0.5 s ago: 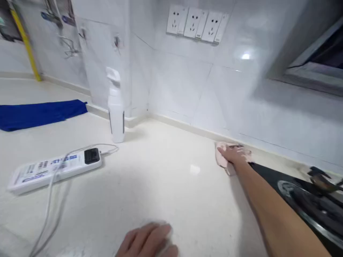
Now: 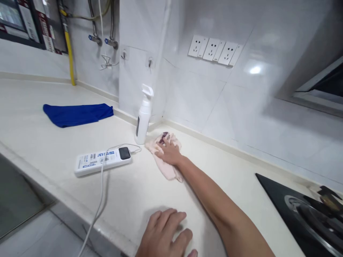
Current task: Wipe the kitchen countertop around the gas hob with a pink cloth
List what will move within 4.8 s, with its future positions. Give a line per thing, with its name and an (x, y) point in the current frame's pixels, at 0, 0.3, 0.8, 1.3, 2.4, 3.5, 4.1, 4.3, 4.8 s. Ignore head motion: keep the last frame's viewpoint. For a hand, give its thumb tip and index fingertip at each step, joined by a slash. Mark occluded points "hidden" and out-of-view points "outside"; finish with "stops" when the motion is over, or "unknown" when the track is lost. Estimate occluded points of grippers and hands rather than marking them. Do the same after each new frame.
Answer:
pink cloth: (164, 154) (185, 174) (254, 227) outside (216, 241) outside (180, 166) (175, 177) (147, 241)
right hand: (155, 153)/(158, 143) (182, 174)/(178, 164) (249, 220)/(241, 204) outside (211, 240)/(204, 214) outside/(253, 238) (166, 160)/(169, 153) unknown

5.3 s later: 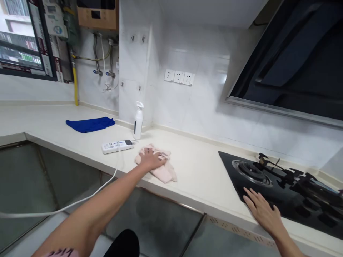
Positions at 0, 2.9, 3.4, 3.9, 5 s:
pink cloth: (159, 165) (138, 174) (147, 174) (156, 174) (122, 170)
left hand: (168, 161)/(161, 154) (138, 180)/(140, 167) unknown

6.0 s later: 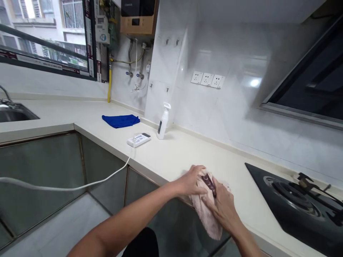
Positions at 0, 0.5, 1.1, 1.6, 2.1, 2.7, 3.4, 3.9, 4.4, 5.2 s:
pink cloth: (208, 198) (205, 198) (205, 199) (206, 201) (206, 199) (203, 199) (188, 187) outside (334, 242) (197, 179)
white power bank with cable: (139, 140) (135, 141) (141, 143) (147, 143) (148, 142) (148, 138) (148, 134) stops
left hand: (204, 189)/(203, 167) (154, 141)/(151, 135) (147, 138)/(143, 135) (148, 137)/(143, 135) (155, 145)/(148, 135) (166, 145)/(158, 135) (182, 164)/(178, 164) (183, 170)/(180, 169) (182, 170)/(178, 168) (181, 168)/(178, 167)
right hand: (205, 195)/(211, 178) (204, 195)/(208, 183) (204, 194)/(208, 183) (204, 194)/(208, 183) (205, 196)/(209, 184) (203, 189)/(205, 179) (193, 198)/(191, 189) outside (331, 230)/outside (203, 190)/(202, 175)

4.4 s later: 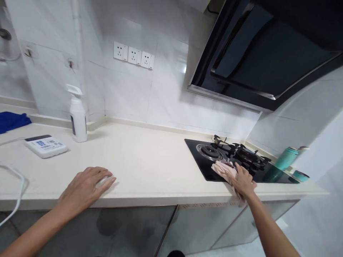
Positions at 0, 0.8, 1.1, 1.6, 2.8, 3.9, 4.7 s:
pink cloth: (228, 175) (134, 181) (196, 175) (180, 175) (157, 174) (271, 180) (230, 179)
left hand: (113, 179)/(111, 177) (111, 177)/(109, 176) (107, 175)/(107, 172) (106, 175)/(105, 172) (104, 174)/(103, 172) stops
right hand: (226, 169)/(233, 164) (142, 190)/(140, 174) (197, 175)/(198, 167) (186, 175)/(185, 170) (151, 183)/(152, 172) (283, 165)/(276, 163) (223, 170)/(227, 166)

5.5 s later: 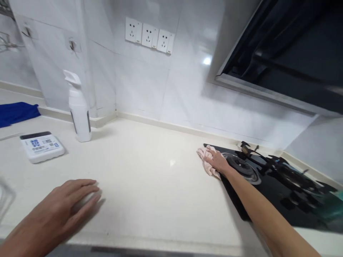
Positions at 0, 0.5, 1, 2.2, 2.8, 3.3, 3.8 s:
pink cloth: hidden hidden (141, 136) (194, 155) (88, 197) (149, 187) (194, 151)

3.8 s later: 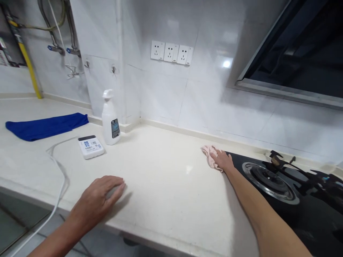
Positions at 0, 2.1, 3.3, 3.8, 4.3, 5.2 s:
pink cloth: (213, 157) (121, 216) (213, 173) (167, 141) (154, 150) (101, 188)
left hand: (122, 187)/(125, 185) (124, 188)/(131, 177) (95, 183)/(101, 171) (91, 185)/(96, 168) (92, 182)/(99, 167) (91, 176)/(103, 165)
right hand: (212, 154)/(212, 149) (98, 217)/(109, 186) (223, 182)/(216, 176) (160, 139)/(168, 135) unknown

